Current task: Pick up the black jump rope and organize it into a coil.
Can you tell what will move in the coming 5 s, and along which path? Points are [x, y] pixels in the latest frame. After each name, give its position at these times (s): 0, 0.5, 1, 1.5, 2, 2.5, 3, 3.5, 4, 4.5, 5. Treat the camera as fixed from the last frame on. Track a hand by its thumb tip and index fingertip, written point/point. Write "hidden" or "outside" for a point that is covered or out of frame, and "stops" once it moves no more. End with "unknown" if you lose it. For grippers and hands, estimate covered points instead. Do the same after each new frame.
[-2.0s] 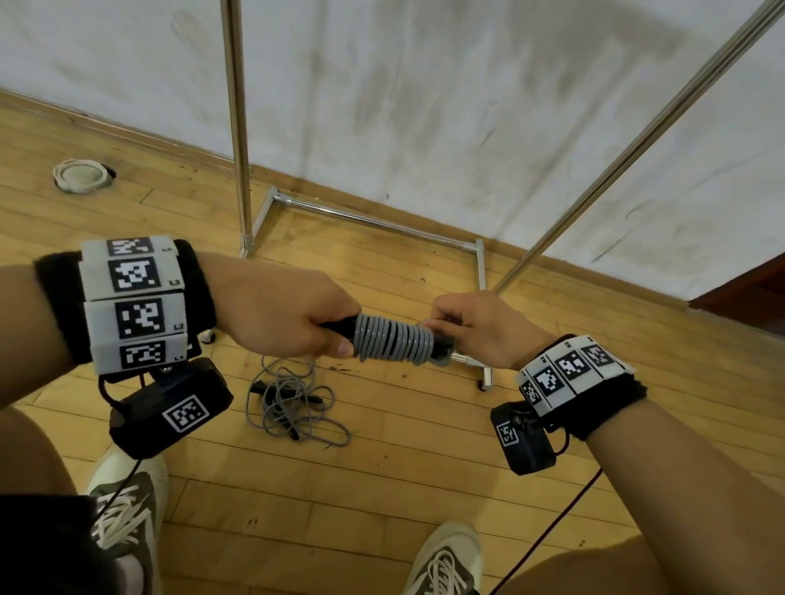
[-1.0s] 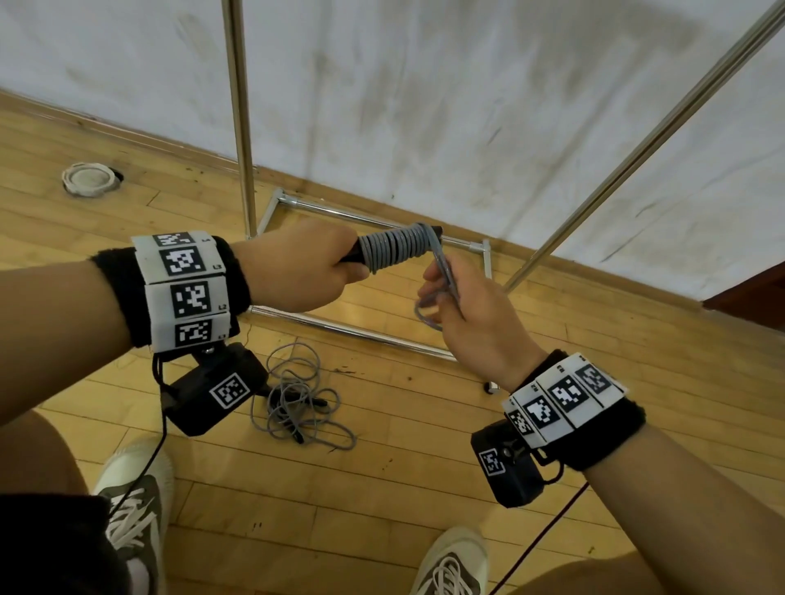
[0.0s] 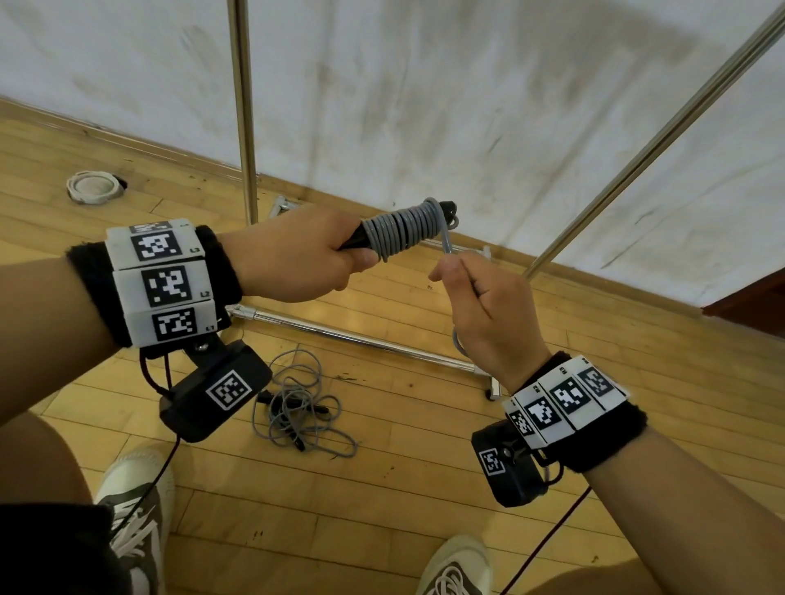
gray jump rope with black handles: [404, 228] [403, 219] [399, 211] [407, 214] [415, 307] [400, 339] [406, 246] [409, 252] [418, 338] [406, 350] [406, 244]
left hand: [376, 252]/[366, 263] [375, 242]/[365, 256] [374, 233]/[362, 250] [374, 241]/[365, 258] [376, 320]/[356, 329] [370, 352]/[345, 354] [382, 271]/[370, 282] [376, 273]/[367, 287] [379, 353]/[361, 358] [378, 363]/[354, 364] [386, 265]/[373, 278]
right hand: [448, 257]/[438, 285] [434, 261]/[425, 267] [426, 258]/[396, 266] [436, 276]/[413, 285] [432, 319]/[430, 330] [429, 295]/[447, 311] [437, 278]/[423, 289] [427, 317]/[404, 303] [434, 326]/[418, 322] [409, 305]/[438, 305] [420, 278]/[415, 279]

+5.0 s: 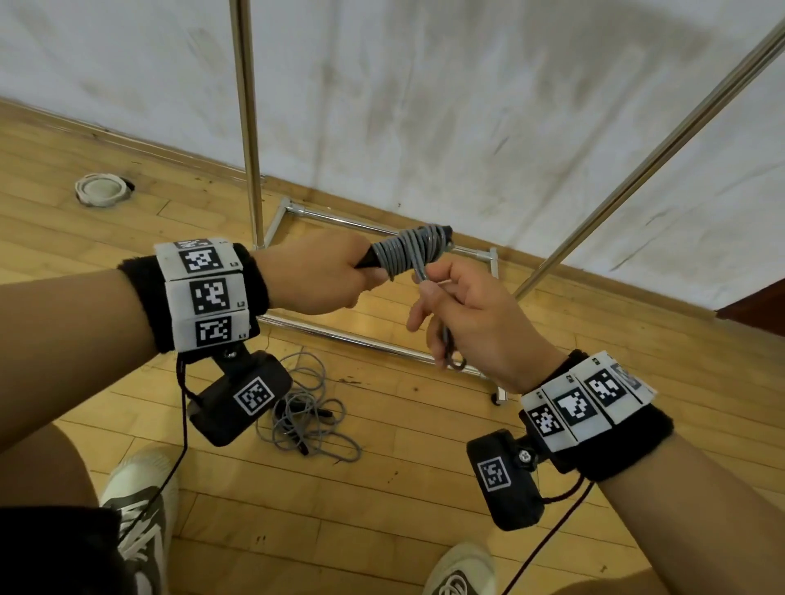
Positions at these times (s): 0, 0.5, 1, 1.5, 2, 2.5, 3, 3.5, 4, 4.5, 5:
gray jump rope with black handles: [408, 249] [419, 253] [411, 283] [386, 303] [388, 290] [387, 294] [387, 305] [381, 304] [389, 303] [381, 312] [379, 300]
left hand: [388, 270]/[375, 284] [411, 276]/[380, 296] [418, 264]/[388, 289] [423, 289]/[414, 281] [422, 280]/[410, 281] [420, 303]/[391, 290] [412, 321]/[394, 301] [409, 300]/[396, 309] [416, 322]/[390, 305] [414, 276]/[390, 304] [423, 249]/[422, 275]
right hand: [422, 284]/[418, 285] [432, 280]/[439, 269] [421, 306]/[425, 264] [393, 322]/[397, 302] [438, 285]/[436, 281] [415, 296]/[429, 284] [404, 306]/[420, 299] [413, 306]/[411, 290] [419, 279]/[411, 287] [431, 260]/[427, 266] [439, 218]/[436, 216]

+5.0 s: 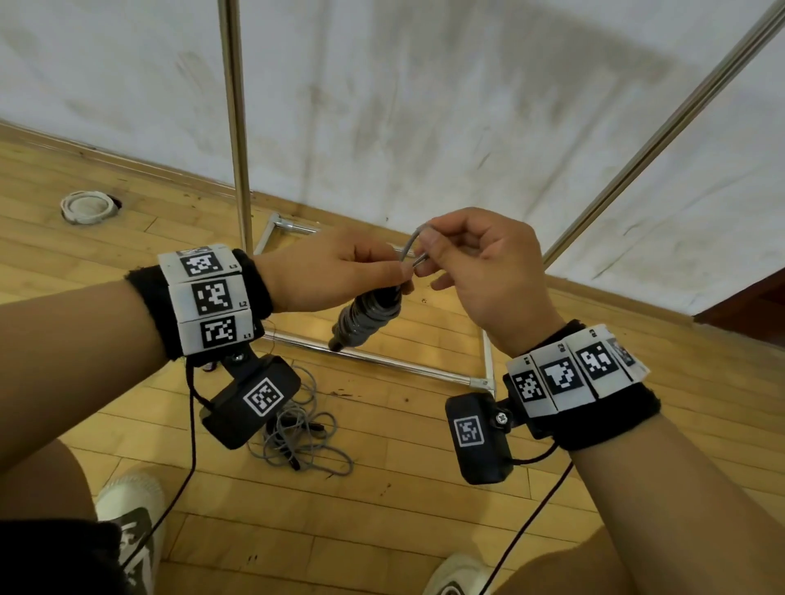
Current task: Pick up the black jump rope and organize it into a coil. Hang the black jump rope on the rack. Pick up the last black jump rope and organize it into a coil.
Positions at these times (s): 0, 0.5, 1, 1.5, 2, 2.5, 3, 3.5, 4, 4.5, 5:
gray jump rope with black handles: [369, 313] [374, 307] [382, 311] [492, 117] outside outside stops
gray jump rope with black handles: [298, 432] [298, 432] [298, 432] [298, 432] [298, 432] [298, 432] [298, 432] [298, 432] [295, 382] [317, 345] [301, 393]
left hand: [410, 263]/[410, 288] [401, 291]/[407, 290] [434, 223]/[434, 230] outside outside outside [386, 286]/[382, 285] [282, 405]/[285, 397] [274, 429]/[268, 432] [329, 375]/[330, 355] [381, 349]/[352, 347]
right hand: [424, 234]/[422, 232] [430, 229]/[427, 228] [469, 193]/[479, 183] outside outside outside [411, 278]/[415, 269] [323, 404]/[327, 397] [318, 431]/[310, 427] [375, 378]/[373, 378] [383, 342]/[394, 337]

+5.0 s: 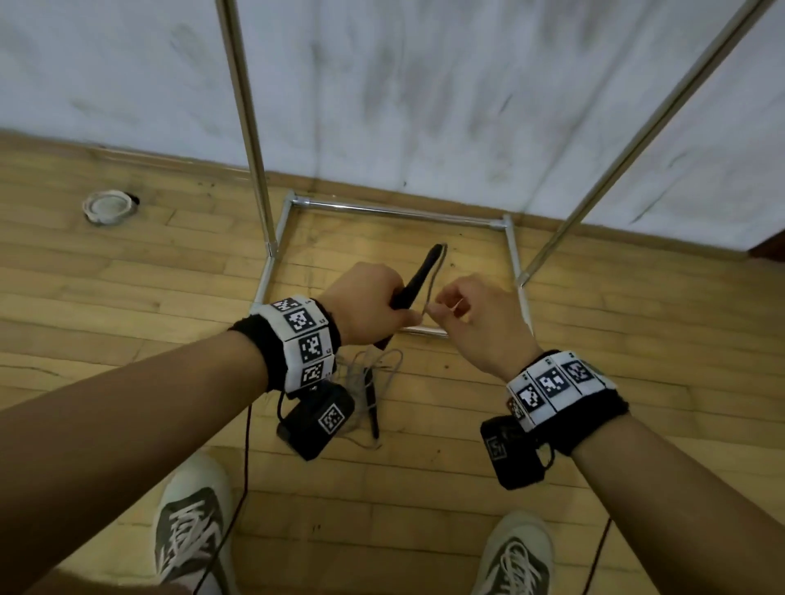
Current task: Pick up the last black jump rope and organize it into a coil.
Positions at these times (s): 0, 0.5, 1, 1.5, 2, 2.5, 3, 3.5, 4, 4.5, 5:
gray jump rope with black handles: [383, 356] [381, 422] [397, 400] [393, 352] [405, 335] [402, 322] [430, 319] [425, 292] [426, 269] [452, 279] [492, 281]
left hand: [424, 314]/[394, 315] [442, 232]/[431, 160] [435, 216]/[425, 250] [355, 241]/[349, 270] [461, 185]/[438, 220] [330, 247]/[320, 271] [442, 206]/[432, 232] [401, 250]/[392, 270] [346, 268]/[341, 294] [436, 212]/[431, 236] [400, 259]/[388, 281]
right hand: [426, 306]/[437, 301] [486, 209]/[482, 220] [660, 76]/[633, 97] [712, 83]/[681, 99] [469, 200]/[484, 226] [660, 104]/[641, 140] [497, 208]/[498, 206] [513, 159]/[510, 182] [656, 122]/[644, 143] [470, 213]/[468, 213] [523, 128]/[515, 150]

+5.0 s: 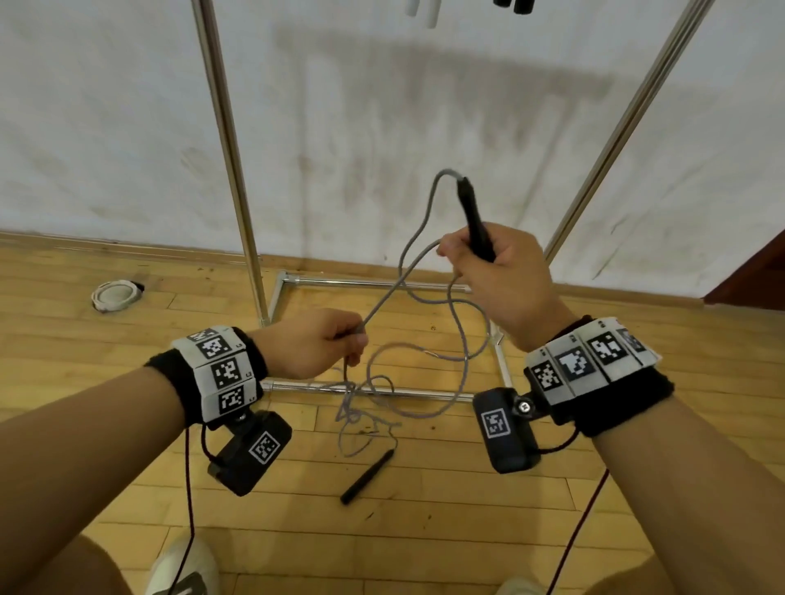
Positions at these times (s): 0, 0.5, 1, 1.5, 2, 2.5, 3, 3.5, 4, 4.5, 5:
gray jump rope with black handles: [396, 362] [407, 353] [356, 378] [386, 374] [404, 357] [355, 379] [393, 355] [364, 372] [368, 377] [421, 349] [369, 394]
left hand: [367, 334]/[359, 354] [354, 324]/[355, 339] [390, 294]/[392, 312] [377, 338]/[374, 357] [365, 319]/[363, 343] [383, 291]/[382, 315] [354, 336]/[351, 356] [389, 304]/[383, 328] [361, 327]/[349, 350] [340, 315]/[343, 333] [386, 293]/[383, 310]
right hand: [444, 237]/[442, 252] [503, 250]/[495, 255] [408, 309]/[405, 313] [446, 238]/[442, 252] [487, 265]/[481, 266] [400, 300]/[407, 318] [468, 228]/[466, 243] [410, 307]/[404, 295] [423, 260]/[432, 277] [483, 272]/[488, 277] [391, 317]/[392, 332]

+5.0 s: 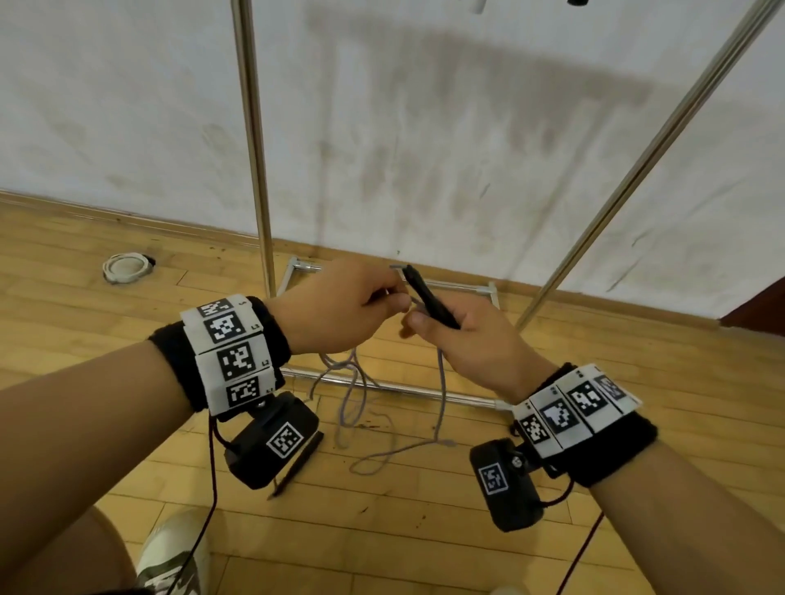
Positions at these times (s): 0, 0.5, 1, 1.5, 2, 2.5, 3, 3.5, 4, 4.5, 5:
gray jump rope with black handles: [380, 393] [403, 350] [421, 358] [366, 352] [430, 365] [409, 378] [426, 375] [403, 392] [411, 377] [408, 402] [407, 392]
left hand: [407, 290]/[401, 307] [348, 320]/[343, 343] [394, 295]/[386, 320] [390, 297]/[375, 315] [388, 258]/[384, 284] [432, 266]/[426, 295] [358, 310]/[354, 329] [417, 272]/[413, 293] [366, 316]/[364, 333] [391, 297]/[387, 321] [372, 334]/[374, 347]
right hand: [409, 315]/[408, 330] [488, 226]/[483, 240] [465, 261]/[462, 245] [451, 261]/[460, 279] [507, 261]/[500, 246] [442, 273]/[438, 278] [536, 228]/[533, 244] [431, 287]/[428, 294] [492, 242]/[491, 261] [457, 288]/[454, 289] [438, 279]/[448, 298]

